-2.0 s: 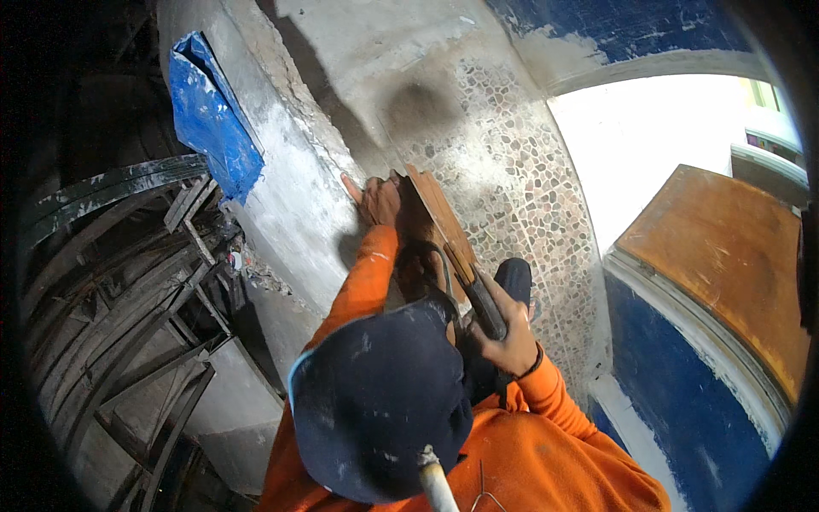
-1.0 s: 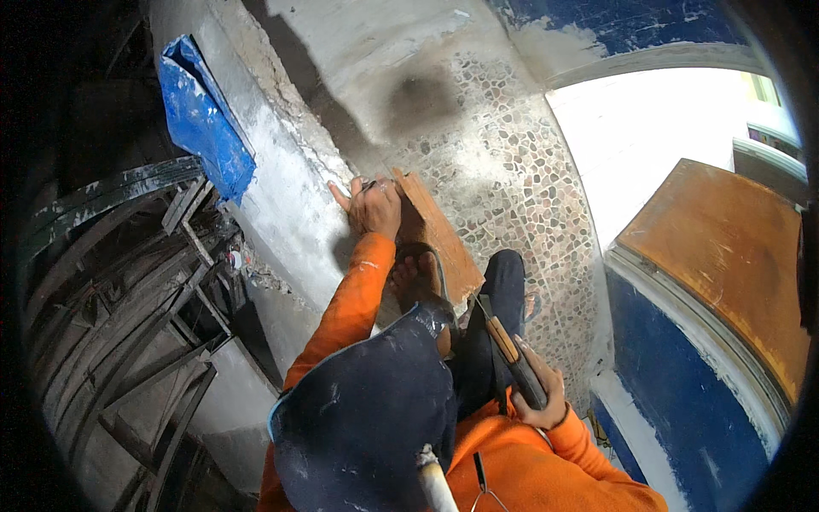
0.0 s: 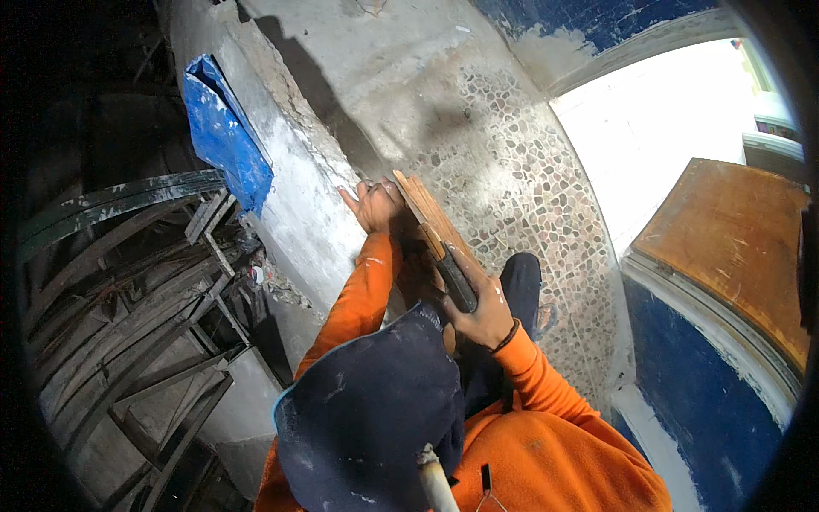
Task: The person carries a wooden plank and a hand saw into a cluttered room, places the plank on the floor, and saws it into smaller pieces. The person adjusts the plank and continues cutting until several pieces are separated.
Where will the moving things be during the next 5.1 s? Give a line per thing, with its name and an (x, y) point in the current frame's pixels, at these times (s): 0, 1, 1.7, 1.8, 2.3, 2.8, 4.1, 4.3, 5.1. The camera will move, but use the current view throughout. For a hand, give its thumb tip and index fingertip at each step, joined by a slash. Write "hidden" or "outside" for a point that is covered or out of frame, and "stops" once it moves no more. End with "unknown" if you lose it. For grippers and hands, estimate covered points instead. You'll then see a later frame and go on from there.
hand saw: (429, 234) (439, 259) (428, 243) (420, 238) (430, 231) (416, 217) (460, 289) (433, 234) (444, 257)
wooden plank: (424, 233) (412, 238) (409, 232) (410, 237) (414, 238) (408, 242) (422, 245) (416, 245) (415, 240)
left hand: (384, 186)/(381, 196) (373, 192)/(380, 203) (375, 190)/(377, 200) (377, 191)/(378, 200) (381, 183)/(379, 194) (372, 209)/(371, 198) (377, 190)/(366, 170) stops
right hand: (447, 301)/(450, 249) (480, 349)/(481, 298) (461, 313)/(456, 262) (458, 320)/(457, 267) (458, 304)/(458, 252) (446, 278)/(451, 226) (494, 362)/(494, 315) (469, 314)/(468, 269) (475, 331)/(476, 281)

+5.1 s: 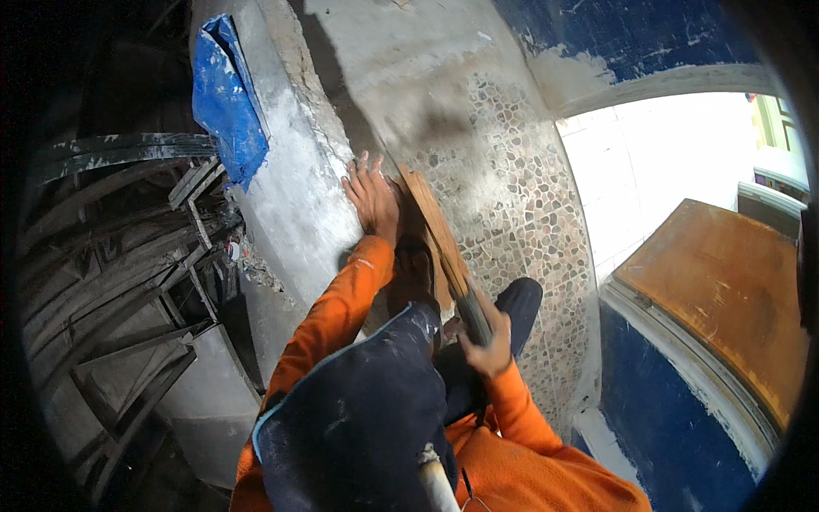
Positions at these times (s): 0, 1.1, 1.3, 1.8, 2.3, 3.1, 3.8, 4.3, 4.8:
hand saw: (444, 256) (436, 248) (437, 246) (440, 266) (445, 251) (455, 282) (452, 290) (465, 294) (452, 268)
wooden plank: (420, 233) (422, 233) (423, 232) (426, 240) (425, 237) (429, 245) (427, 244) (437, 237) (430, 243)
left hand: (383, 179)/(378, 157) (385, 178)/(376, 157) (386, 179)/(378, 158) (382, 183)/(378, 163) (385, 182)/(385, 163) (385, 176)/(360, 148) stops
right hand: (464, 335)/(472, 285) (451, 314)/(459, 265) (451, 314)/(460, 265) (451, 326)/(461, 276) (462, 314)/(473, 274) (470, 325)/(477, 294) (473, 335)/(475, 302) (481, 342)/(484, 310) (469, 304)/(475, 272)

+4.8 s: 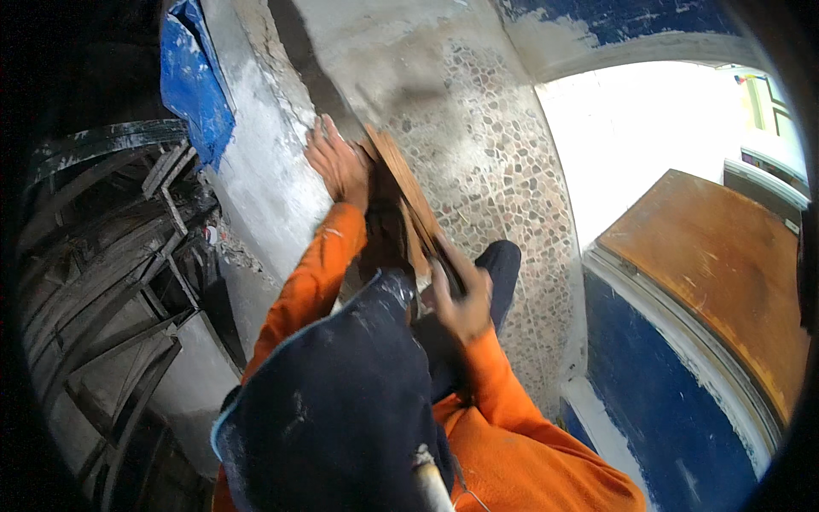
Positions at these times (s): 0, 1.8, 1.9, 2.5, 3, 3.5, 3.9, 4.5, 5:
hand saw: (422, 230) (423, 264) (438, 268) (419, 233) (402, 227) (419, 217) (460, 295) (430, 253) (457, 305)
left hand: (355, 139)/(328, 115) (352, 147)/(324, 122) (358, 143)/(330, 116) (347, 143)/(323, 119) (347, 141)/(329, 114) (356, 140)/(340, 112) (360, 145)/(341, 113) (358, 144)/(341, 114) (360, 145)/(351, 113)
right hand: (442, 269)/(448, 235) (448, 307)/(450, 272) (457, 318)/(459, 284) (440, 295)/(439, 260) (427, 291)/(430, 255) (441, 272)/(445, 237) (478, 363)/(486, 317) (453, 323)/(459, 279) (472, 370)/(478, 328)

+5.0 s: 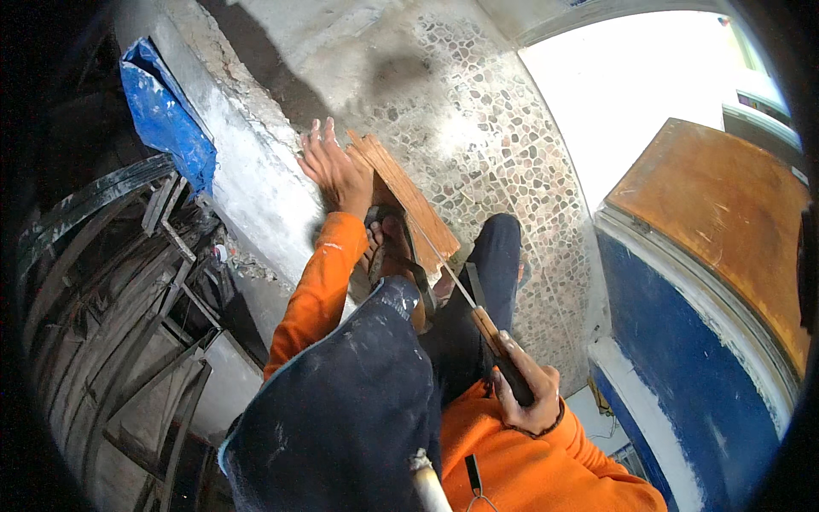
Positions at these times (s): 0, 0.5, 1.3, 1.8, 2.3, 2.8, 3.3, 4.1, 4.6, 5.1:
hand saw: (471, 305) (442, 255) (461, 298) (445, 254) (465, 290) (456, 269) (453, 266) (448, 267) (455, 271) (453, 286)
right hand: (494, 368)/(495, 327) (475, 337)/(474, 295) (491, 362)/(492, 323) (477, 331)/(476, 291) (490, 358)/(490, 319) (486, 349)/(486, 310) (480, 332)/(479, 293) (481, 347)/(480, 305) (478, 336)/(480, 298) (482, 358)/(484, 317)

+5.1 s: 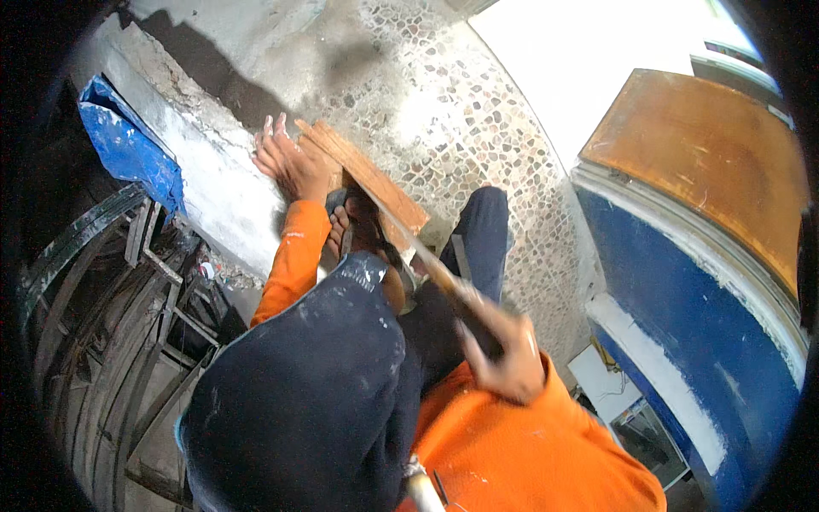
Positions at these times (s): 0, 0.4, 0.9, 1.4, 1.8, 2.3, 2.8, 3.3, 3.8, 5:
hand saw: (425, 256) (453, 280) (409, 220) (464, 278) (441, 254) (432, 255) (449, 261) (418, 234) (429, 249) (456, 264)
right hand: (467, 328)/(462, 284) (478, 344)/(475, 301) (446, 305)/(444, 256) (496, 353)/(491, 304) (463, 317)/(463, 276) (461, 327)/(461, 275) (477, 335)/(477, 290) (446, 294)/(447, 250) (453, 317)/(448, 265) (485, 336)/(481, 288)

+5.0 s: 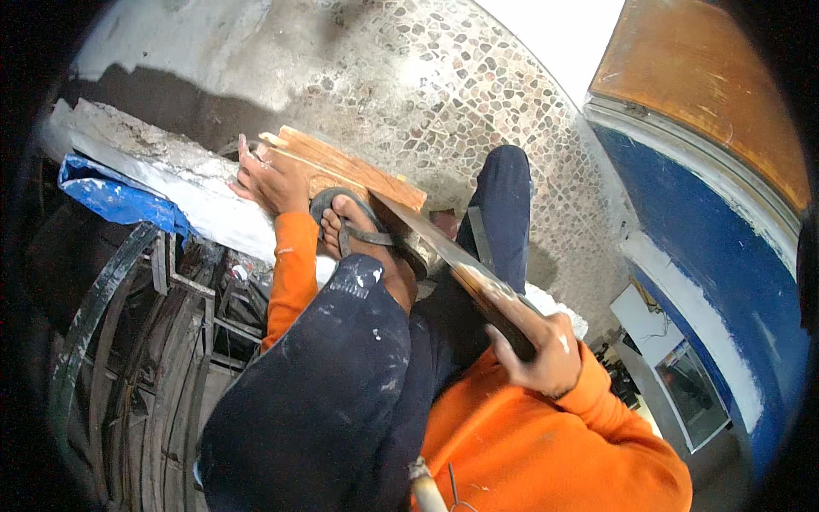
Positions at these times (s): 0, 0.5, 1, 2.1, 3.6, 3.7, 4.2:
hand saw: (448, 257) (429, 238) (427, 239) (461, 218) (362, 96) (374, 110) (422, 171)
wooden plank: (335, 184) (343, 177) (342, 181) (334, 191) (316, 158) (323, 157) (357, 173)
left hand: (266, 141)/(243, 132) (268, 136)/(245, 128) (268, 146)/(248, 135) (263, 145)/(251, 135) (273, 219)/(270, 214) (282, 220)/(280, 215) (310, 227)/(309, 223)
right hand: (491, 330)/(478, 281) (464, 287)/(452, 243) (459, 308)/(451, 256) (507, 276)/(506, 238) (480, 178)/(462, 114) (494, 190)/(472, 126) (526, 236)/(506, 181)

